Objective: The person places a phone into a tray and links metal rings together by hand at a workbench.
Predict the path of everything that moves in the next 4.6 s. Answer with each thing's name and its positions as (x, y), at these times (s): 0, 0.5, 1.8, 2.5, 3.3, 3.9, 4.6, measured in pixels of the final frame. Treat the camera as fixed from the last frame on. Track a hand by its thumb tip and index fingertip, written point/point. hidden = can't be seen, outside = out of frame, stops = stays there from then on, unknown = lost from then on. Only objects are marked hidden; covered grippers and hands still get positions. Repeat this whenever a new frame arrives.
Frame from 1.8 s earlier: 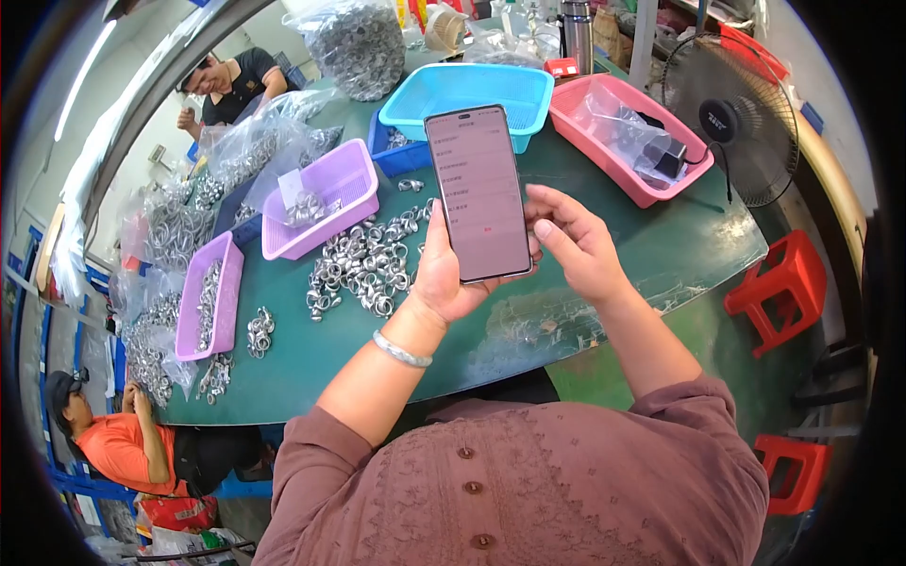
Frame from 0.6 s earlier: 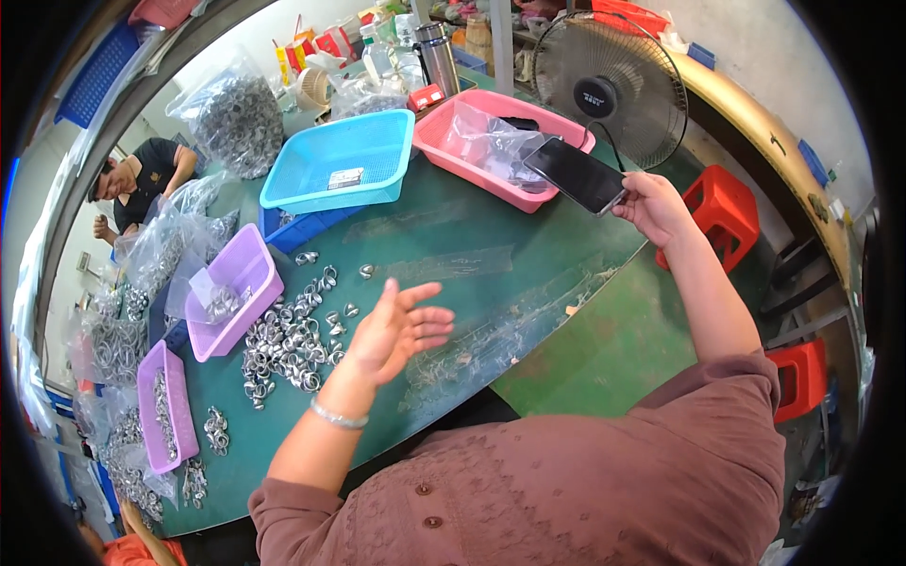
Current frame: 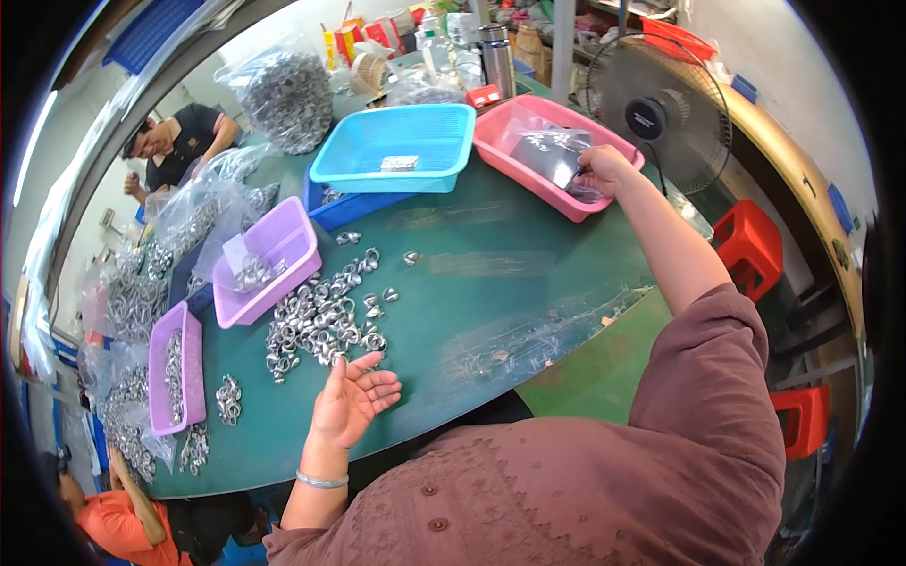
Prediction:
left hand: (336, 357)/(379, 357) (310, 401)/(340, 394) unknown
right hand: (573, 156)/(570, 155) (565, 154)/(558, 152) (313, 383)/(294, 369) (338, 381)/(334, 376) (344, 376)/(337, 375) (331, 362)/(328, 358) (313, 357)/(307, 359)

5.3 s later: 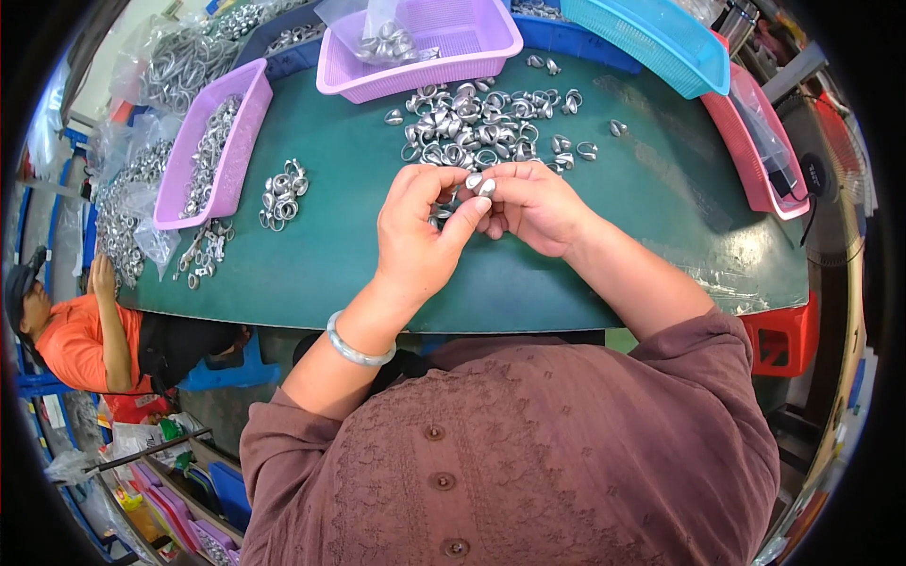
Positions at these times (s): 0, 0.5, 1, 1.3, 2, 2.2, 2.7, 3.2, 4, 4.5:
bunch of silver rings: (467, 195) (393, 196) (398, 259) (411, 261) (411, 249) (407, 239) (419, 261) (441, 263) (415, 255) (424, 247)
silver ring: hidden (469, 180) (441, 201) (447, 200) (423, 217) (407, 222) hidden hidden hidden hidden
left hand: (479, 203)/(468, 178) (370, 190)/(394, 181) (387, 221)/(413, 221) (393, 212)/(436, 216) (401, 212)/(424, 211) (385, 217)/(412, 211) (413, 217)/(436, 223) (417, 204)/(464, 228) (401, 230)/(426, 217) (403, 238)/(425, 203)
right hand: (481, 180)/(469, 190) (481, 194)/(474, 182) (459, 199)/(454, 189) (464, 214)/(455, 201) (478, 185)/(461, 166) (476, 198)/(468, 185) (469, 197)/(460, 186) (466, 220)/(450, 210) (491, 224)/(473, 201) (484, 226)/(467, 199)

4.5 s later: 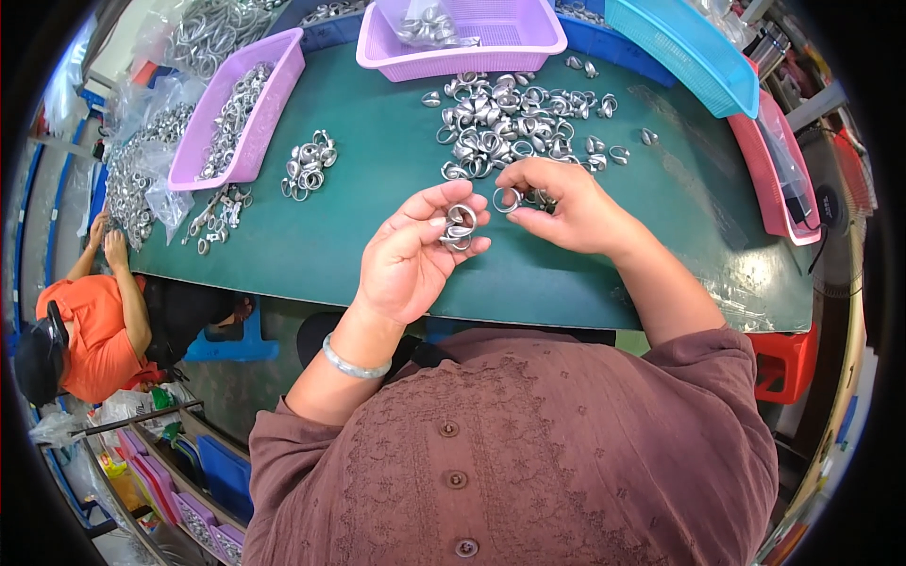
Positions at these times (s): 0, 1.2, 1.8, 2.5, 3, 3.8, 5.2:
bunch of silver rings: (457, 228) (472, 259) (478, 266) (423, 256) (418, 271) (449, 267) (335, 192)
silver ring: (507, 200) (529, 195) (485, 218) hidden hidden hidden hidden
left hand: (437, 217)/(463, 184) (466, 234)/(487, 218) (459, 210)/(494, 231) (385, 234)/(433, 212) (413, 228)/(433, 225) (439, 210)/(465, 226) (431, 205)/(435, 189)
right hand: (517, 215)/(503, 186) (546, 209)/(512, 172) (493, 237)/(479, 204) (495, 211)/(477, 187) (484, 212)/(481, 203) (499, 232)/(488, 214) (499, 198)/(497, 188)

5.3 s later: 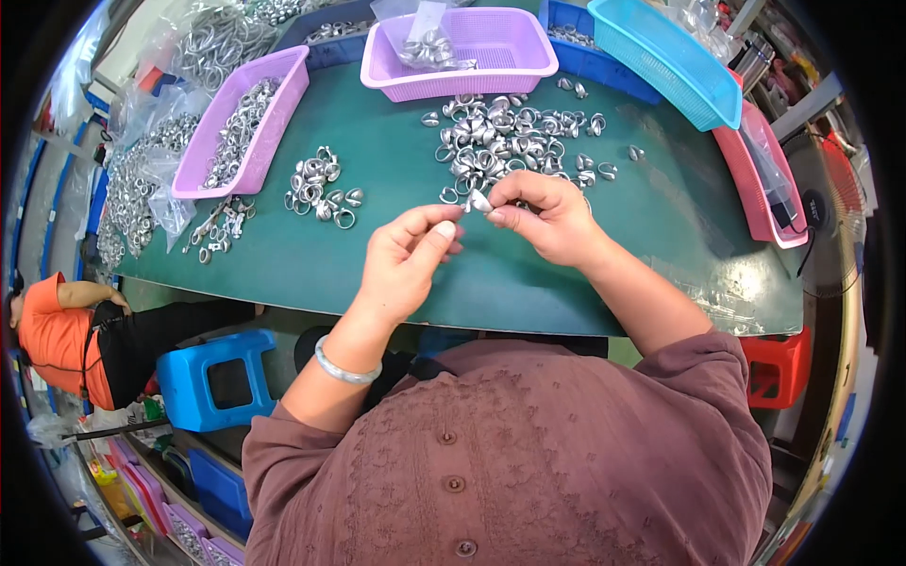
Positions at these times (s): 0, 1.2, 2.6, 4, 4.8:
silver ring: (478, 202) (406, 260) (436, 243) hidden hidden
silver ring: hidden hidden (479, 211) (239, 249) (248, 243)
left hand: (440, 221)/(447, 208) (383, 226)/(415, 223) (466, 230)/(467, 221) (243, 245)/(242, 261) (459, 181)/(455, 157)
right hand: (494, 215)/(492, 205) (458, 205)/(456, 184) (487, 215)/(479, 197) (497, 219)/(488, 212) (499, 194)/(490, 177)

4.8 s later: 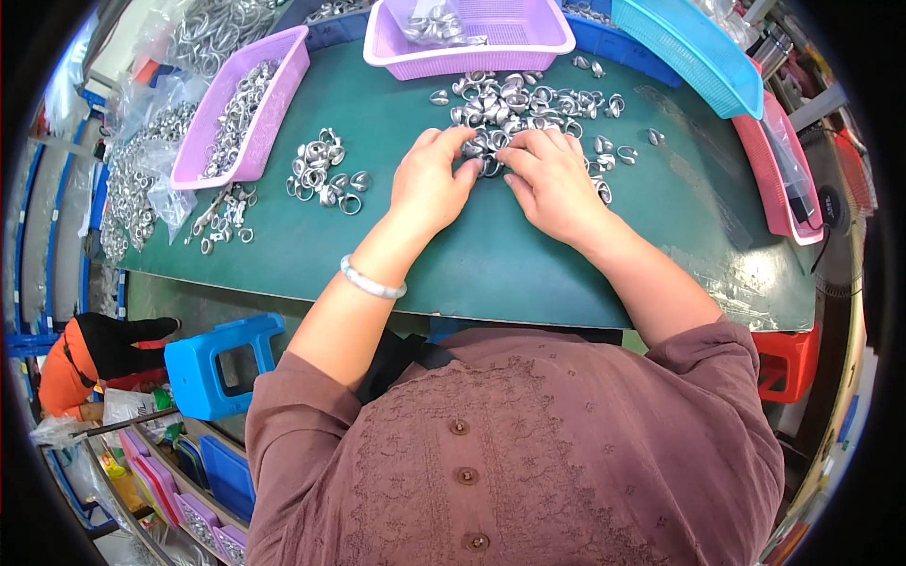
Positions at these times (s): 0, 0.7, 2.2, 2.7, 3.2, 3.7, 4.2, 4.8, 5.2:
bunch of silver rings: (478, 147) (480, 178) (436, 221) (449, 236) (458, 241) (454, 222) (449, 236) (461, 229) (442, 232)
silver ring: hidden hidden (495, 185) (487, 189) (482, 201) (458, 203) hidden hidden hidden
silver ring: hidden hidden hidden hidden hidden (497, 174) (495, 197) (491, 206) (459, 196)
left hand: (472, 162)/(467, 137) (473, 181)/(473, 171) (417, 196)/(448, 186) (457, 190)/(467, 196) (463, 192)/(482, 205) (445, 199)/(459, 193) (458, 199)/(467, 193) (502, 219)/(489, 204) (438, 187)/(468, 202)
right hand: (514, 177)/(505, 158) (499, 192)/(499, 175) (506, 190)/(502, 170) (500, 203)/(497, 180) (500, 209)/(494, 191) (512, 183)/(506, 154) (503, 195)/(496, 182) (503, 210)/(487, 173) (517, 182)/(512, 150)

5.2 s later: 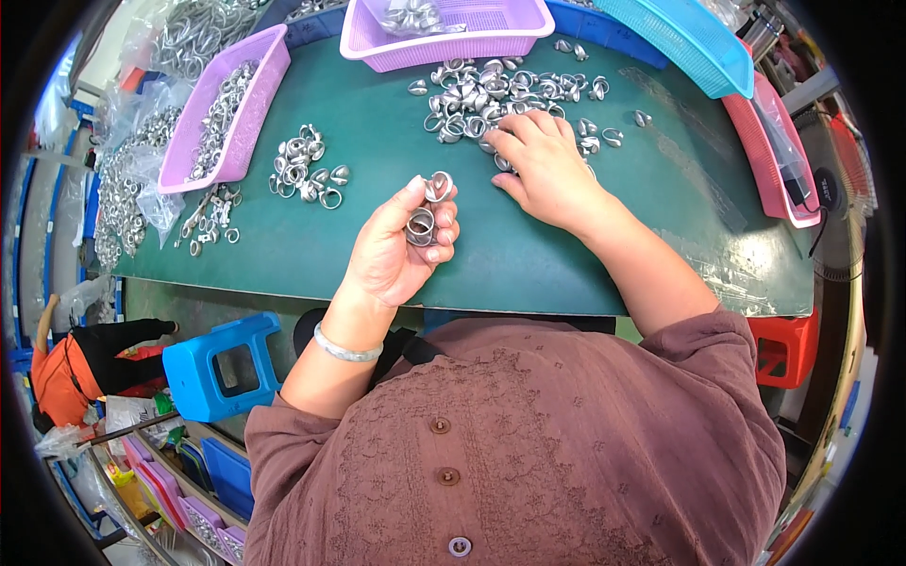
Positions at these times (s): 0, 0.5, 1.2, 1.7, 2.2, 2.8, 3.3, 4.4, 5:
bunch of silver rings: (422, 222) (425, 220) (449, 229) (444, 233) (437, 224) (423, 230) (437, 229) (304, 169) (297, 224)
silver ring: (439, 185) (424, 207) hidden hidden hidden hidden hidden hidden hidden
silver ring: hidden (487, 153) (463, 198) (470, 195) (450, 199) hidden hidden hidden hidden
silver ring: hidden hidden hidden hidden (491, 187) (488, 169) (468, 174) hidden hidden
left hand: (416, 177)/(448, 191) (403, 182)/(440, 180) (440, 182)/(465, 198) (443, 189)/(462, 195) (427, 194)/(452, 182) (407, 179)/(429, 202) (442, 180)/(459, 182) (351, 160)/(331, 135) (256, 408)/(239, 406)
right hand: (501, 169)/(495, 137) (498, 167)/(493, 138) (483, 206)/(475, 197) (488, 196)/(482, 185) (500, 171)/(482, 157) (497, 164)/(486, 156) (487, 177)/(478, 169) (485, 178)/(472, 168) (455, 316)/(443, 314)

